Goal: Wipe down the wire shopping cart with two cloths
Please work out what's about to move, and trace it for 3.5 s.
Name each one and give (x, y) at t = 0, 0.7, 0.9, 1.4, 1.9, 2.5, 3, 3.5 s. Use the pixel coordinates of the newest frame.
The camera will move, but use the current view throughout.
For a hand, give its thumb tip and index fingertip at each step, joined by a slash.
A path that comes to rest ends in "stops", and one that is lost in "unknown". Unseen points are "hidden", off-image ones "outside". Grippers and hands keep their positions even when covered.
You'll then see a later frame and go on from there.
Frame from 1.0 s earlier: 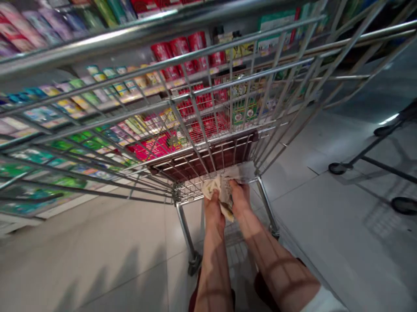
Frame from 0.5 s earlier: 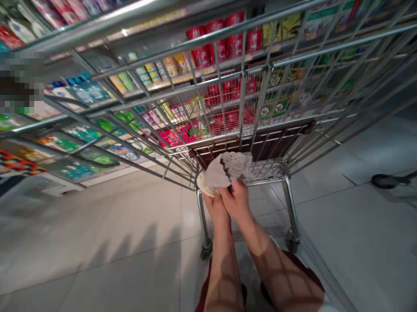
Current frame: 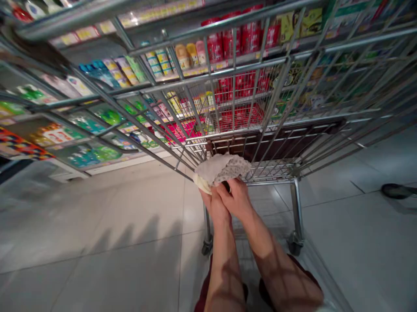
cream cloth: (202, 183) (193, 188) (190, 187) (184, 189) (193, 184) (211, 181) (252, 209) (254, 208)
gray textured cloth: (225, 168) (210, 172) (208, 172) (205, 174) (212, 173) (228, 168) (242, 176) (247, 176)
left hand: (215, 182)/(206, 175) (209, 184)/(200, 177) (205, 184)/(198, 178) (199, 184)/(191, 176) (205, 183)/(203, 177) (223, 182)/(217, 175) (244, 181)/(243, 177) (252, 183)/(248, 179)
right hand: (217, 183)/(214, 180) (208, 190)/(203, 186) (204, 187)/(200, 185) (201, 191)/(198, 187) (207, 189)/(205, 186) (226, 184)/(224, 181) (246, 188)/(243, 188) (251, 186)/(249, 185)

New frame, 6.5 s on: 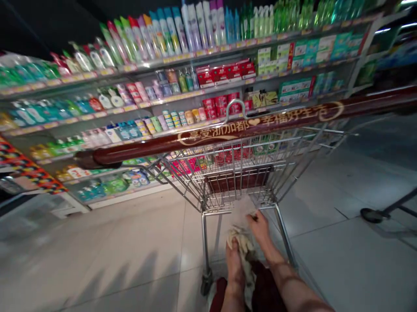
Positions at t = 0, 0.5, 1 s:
gray textured cloth: (243, 211) (262, 182) (324, 90)

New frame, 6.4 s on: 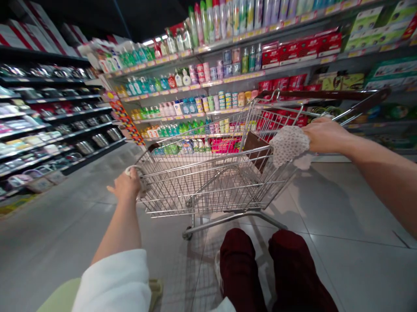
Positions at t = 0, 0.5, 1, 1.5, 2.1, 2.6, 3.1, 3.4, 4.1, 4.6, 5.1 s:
wire shopping cart: (215, 173) (217, 172) (216, 169) (218, 165) (220, 158) stops
cream cloth: (138, 179) (155, 174) (214, 154) (212, 152) (213, 145) (245, 193) (252, 208) (250, 204) (251, 195) (259, 188) (270, 178)
gray textured cloth: (283, 147) (283, 145) (277, 140) (270, 139) (266, 155) (257, 206) (262, 189) (256, 187) (267, 198) (280, 183) (279, 173)
left hand: (135, 169)/(135, 174) (156, 163)/(153, 172) (218, 145)/(211, 152) (215, 141)/(209, 147) (211, 145)/(210, 144) (243, 186)/(243, 188) (256, 195)/(252, 189) (249, 188)/(248, 189) (245, 183)/(246, 180) (263, 191)/(255, 179) (274, 183)/(268, 171)

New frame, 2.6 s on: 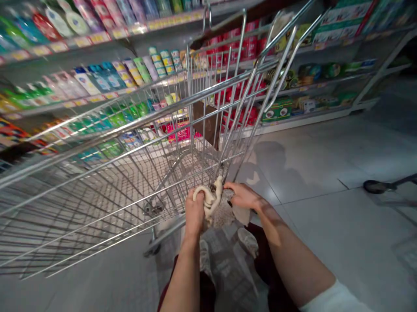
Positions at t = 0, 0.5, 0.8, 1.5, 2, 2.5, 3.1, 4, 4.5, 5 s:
cream cloth: (208, 199) (221, 222) (218, 218) (215, 203) (227, 186) (238, 168) (231, 188) (226, 183) (217, 186) (226, 221)
gray textured cloth: (228, 211) (230, 186) (221, 190) (239, 204) (253, 172) (249, 157) (242, 187) (246, 183) (228, 182) (223, 176)
left hand: (204, 190)/(205, 192) (224, 200)/(218, 189) (212, 193)/(212, 192) (203, 189)/(206, 180) (232, 190)/(219, 174) (244, 174)/(235, 159) (234, 194)/(231, 186) (228, 191)/(219, 176) (221, 191)/(214, 180) (222, 196)/(217, 189)
right hand: (232, 198)/(222, 192) (234, 184)/(233, 180) (231, 185)/(224, 177) (241, 200)/(230, 186) (252, 165)/(252, 162) (249, 152)/(236, 153) (239, 177)/(236, 179) (245, 169)/(245, 178) (222, 181)/(225, 183) (218, 179)/(219, 179)

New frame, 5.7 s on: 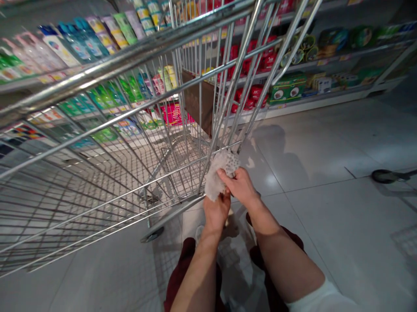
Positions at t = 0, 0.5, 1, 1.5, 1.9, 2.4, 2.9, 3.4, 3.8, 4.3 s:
cream cloth: (228, 217) (212, 194) (198, 175) (195, 178) (198, 179) (217, 177) (233, 179) (224, 173) (240, 163) (225, 179)
gray textured cloth: (222, 172) (221, 173) (220, 171) (234, 169) (230, 164) (251, 167) (269, 167) (274, 164) (269, 165) (269, 165)
left hand: (224, 192)/(226, 188) (216, 191)/(206, 182) (202, 180)/(194, 171) (201, 178)/(197, 178) (202, 179)/(198, 180) (220, 179)/(216, 178) (229, 187)/(228, 178) (224, 172)/(215, 172) (239, 169)/(235, 159) (227, 186)/(222, 177)
right hand: (217, 171)/(220, 182) (219, 172)/(223, 179) (219, 174)/(220, 179) (245, 157)/(243, 151) (226, 154)/(225, 152) (249, 153)/(249, 157) (271, 147)/(270, 151) (278, 146)/(277, 149) (270, 150)/(269, 152) (268, 149)/(266, 151)

